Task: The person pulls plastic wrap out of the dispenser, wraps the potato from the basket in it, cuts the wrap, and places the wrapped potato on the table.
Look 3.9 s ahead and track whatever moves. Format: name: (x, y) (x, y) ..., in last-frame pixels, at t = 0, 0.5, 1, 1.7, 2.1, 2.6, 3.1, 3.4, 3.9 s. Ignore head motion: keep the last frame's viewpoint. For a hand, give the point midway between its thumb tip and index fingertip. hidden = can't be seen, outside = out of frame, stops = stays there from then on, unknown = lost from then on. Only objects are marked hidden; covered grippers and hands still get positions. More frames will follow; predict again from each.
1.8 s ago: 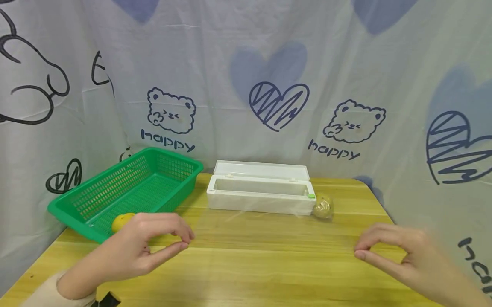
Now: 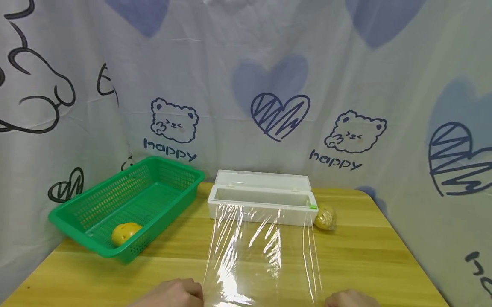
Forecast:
left hand: outside outside (212, 286) (212, 283) (209, 276) (192, 246) (167, 214) (154, 203) (150, 213)

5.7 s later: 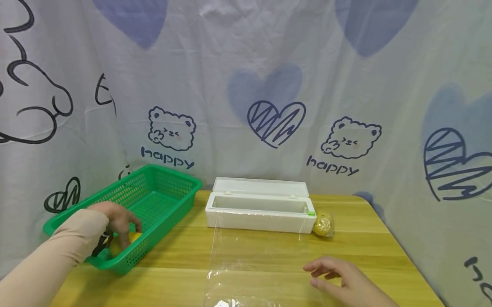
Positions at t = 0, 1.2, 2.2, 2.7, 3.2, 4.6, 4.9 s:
yellow potato: (126, 243) (138, 228) (148, 210) (169, 206) (204, 224) (268, 274) (267, 276)
left hand: (137, 237) (146, 222) (155, 206) (174, 205) (208, 221) (266, 267) (267, 268)

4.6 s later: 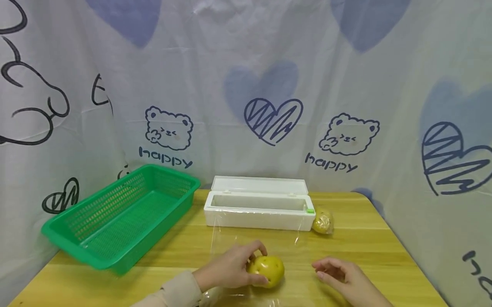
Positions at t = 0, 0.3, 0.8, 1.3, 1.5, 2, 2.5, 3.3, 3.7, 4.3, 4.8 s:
yellow potato: (266, 271) (266, 274) (266, 276) (264, 279) (262, 278) stops
left hand: (265, 264) (265, 265) (265, 265) (263, 265) (260, 266) (248, 268) (202, 301) (207, 293) (206, 271) (206, 268) (218, 258)
right hand: (310, 264) (309, 265) (308, 266) (308, 265) (307, 266) (307, 272) (319, 302) (317, 295) (314, 278) (310, 272) (306, 272)

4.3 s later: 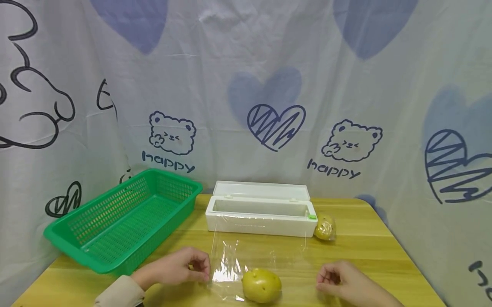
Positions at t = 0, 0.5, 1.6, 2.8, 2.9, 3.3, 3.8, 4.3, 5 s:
clear plastic wrap sheet: (262, 260) (262, 260) (262, 259) (262, 251) (262, 251) stops
left hand: (207, 274) (220, 264) (254, 278) (252, 276) (251, 275) (252, 273) (250, 269) (246, 262) (249, 268)
right hand: (312, 279) (309, 279) (293, 275) (266, 280) (266, 280) (267, 278) (266, 273) (266, 271) (267, 267)

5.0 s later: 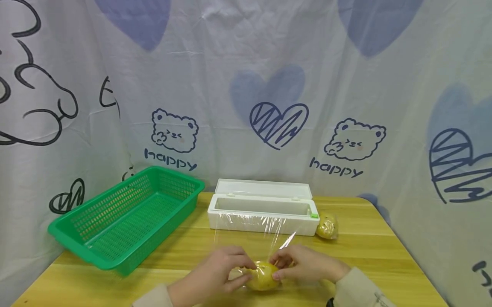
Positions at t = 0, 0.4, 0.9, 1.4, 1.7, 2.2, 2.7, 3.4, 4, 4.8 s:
yellow potato: (262, 275) (262, 274) (262, 270) (262, 268) (262, 266) (263, 264) (262, 258) (262, 251) (261, 245) (262, 244)
left hand: (252, 266) (254, 272) (254, 265) (255, 260) (255, 258) (256, 255) (256, 247) (254, 239) (250, 241) (250, 238)
right hand: (269, 265) (269, 263) (269, 259) (273, 253) (269, 260) (266, 258) (265, 250) (265, 244) (264, 240) (263, 237)

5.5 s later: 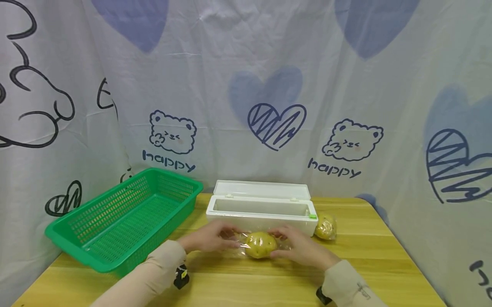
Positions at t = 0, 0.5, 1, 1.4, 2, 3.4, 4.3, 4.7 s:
left hand: (241, 236) (231, 240) (230, 237) (238, 232) (254, 234) (258, 216) (254, 219) (254, 217)
right hand: (266, 238) (268, 238) (269, 238) (268, 235) (266, 235) (303, 224) (310, 218) (306, 214)

